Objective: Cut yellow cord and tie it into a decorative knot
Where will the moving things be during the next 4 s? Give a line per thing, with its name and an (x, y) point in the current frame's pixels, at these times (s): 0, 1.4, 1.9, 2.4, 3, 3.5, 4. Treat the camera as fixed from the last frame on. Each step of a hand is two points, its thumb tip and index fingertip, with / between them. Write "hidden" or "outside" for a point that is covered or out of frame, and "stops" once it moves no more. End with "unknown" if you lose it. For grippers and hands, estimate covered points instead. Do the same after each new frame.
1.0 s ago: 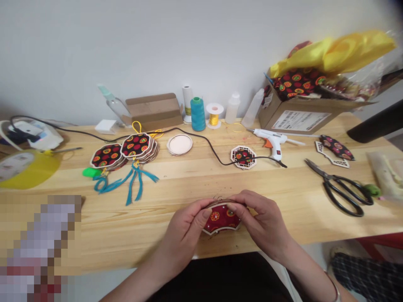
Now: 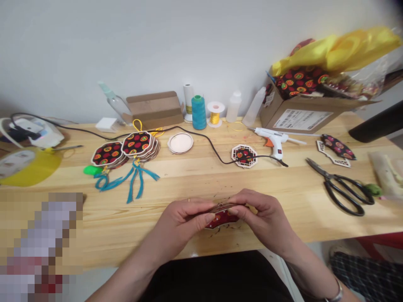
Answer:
red fan-shaped wood and fabric ornament: (222, 216) (214, 200) (193, 168) stops
white spool of yellow cord: (216, 115) (216, 115) (216, 115) (216, 115) (211, 113) (218, 122) (225, 199)
left hand: (216, 216)/(225, 208) (205, 191)/(214, 190) (185, 163)/(187, 171) (185, 164)/(185, 154) (220, 193)/(230, 192) (216, 192)/(225, 181) (229, 209)/(232, 183)
right hand: (231, 207)/(226, 209) (225, 188)/(219, 188) (231, 189)/(226, 190) (245, 163)/(252, 178) (219, 117)/(213, 101) (219, 119)/(211, 107) (236, 181)/(201, 153)

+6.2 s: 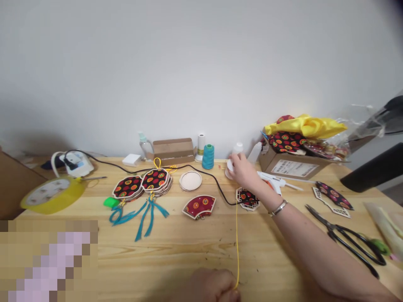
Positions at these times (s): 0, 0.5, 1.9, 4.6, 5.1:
octagonal ornament with yellow loop and teal ribbons: (156, 181) (156, 181) (159, 178) outside (397, 219)
left hand: (236, 294)/outside (227, 296)/(231, 277) (169, 187)/(155, 168) (205, 241)/(205, 214) (198, 237)/(202, 216)
right hand: (229, 168)/(228, 159) (230, 171)/(231, 156) outside/(224, 285) outside (313, 224)/(310, 226)

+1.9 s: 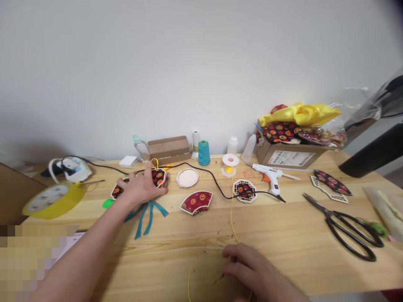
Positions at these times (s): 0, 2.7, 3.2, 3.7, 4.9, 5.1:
length of yellow cord: (233, 228) (233, 228) (233, 228) (233, 228) (231, 283) (232, 285)
octagonal ornament with yellow loop and teal ribbons: (156, 178) outside (393, 201) stops
left hand: (166, 185)/(151, 167) (202, 235)/(200, 209) (194, 232)/(197, 212) (166, 280)/(168, 264) (215, 244)/(221, 257) (211, 252)/(219, 256)
right hand: outside/(221, 276) outside (307, 212)/(304, 214) outside/(215, 278) (211, 217)/(200, 199) (204, 214)/(189, 191)

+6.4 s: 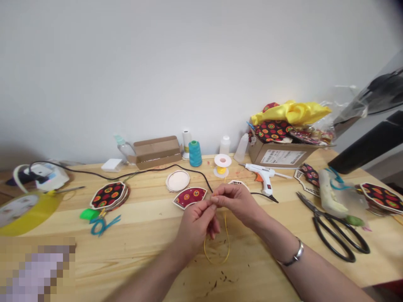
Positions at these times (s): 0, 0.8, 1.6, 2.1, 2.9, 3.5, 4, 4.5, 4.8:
white spool of yellow cord: (222, 165) (222, 165) (222, 165) (222, 165) (222, 165) (241, 181) (255, 181) (244, 176) (226, 160)
length of yellow cord: (220, 260) (234, 196) (206, 220) (213, 227) (230, 179) (218, 138) (240, 160) (258, 162) (236, 168)
left hand: (218, 203)/(223, 205) (223, 219)/(225, 224) (194, 248)/(195, 264) unknown
right hand: (212, 199)/(212, 199) (252, 163)/(251, 171) (224, 181)/(229, 189) (221, 182)/(222, 194) (232, 162)/(238, 170) (228, 109)/(234, 109) (244, 124)/(255, 129) (267, 132)/(275, 138) (252, 133)/(258, 139)

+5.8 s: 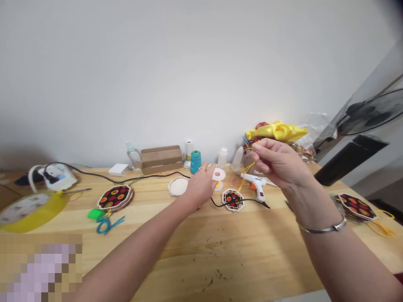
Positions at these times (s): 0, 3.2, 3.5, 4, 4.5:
length of yellow cord: (246, 170) hidden (204, 228) (205, 223) (213, 232)
left hand: (213, 180)/(215, 166) (213, 176)/(226, 170) (188, 195)/(194, 199) (215, 207)/(219, 207) (217, 215)/(223, 222)

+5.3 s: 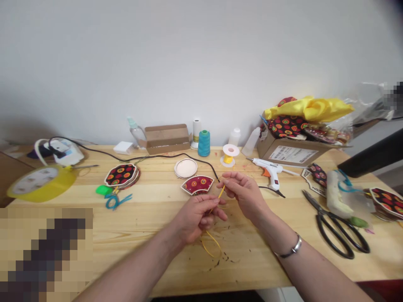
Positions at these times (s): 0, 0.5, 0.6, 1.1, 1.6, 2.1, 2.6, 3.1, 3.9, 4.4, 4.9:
length of yellow cord: (212, 225) (217, 206) (218, 204) (215, 195) (223, 196) (233, 195) (239, 191) (221, 196) (217, 198) (216, 192) (216, 196)
left hand: (221, 199)/(225, 203) (222, 201)/(226, 204) (223, 201)/(225, 205) (218, 193)/(222, 198) (224, 202)/(226, 210) (232, 227)/(227, 232) (197, 186)/(204, 185) (223, 200)/(228, 201) (218, 195)/(219, 200) (216, 193)/(217, 196) (214, 192)/(215, 194)
right hand: (225, 180)/(223, 177) (231, 175)/(230, 172) (231, 174)/(230, 171) (217, 191)/(217, 198) (232, 174)/(237, 182) (245, 165)/(249, 174) (235, 207)/(234, 207) (216, 199)/(222, 205) (222, 184)/(224, 190) (224, 185)/(219, 185) (218, 194)/(217, 195)

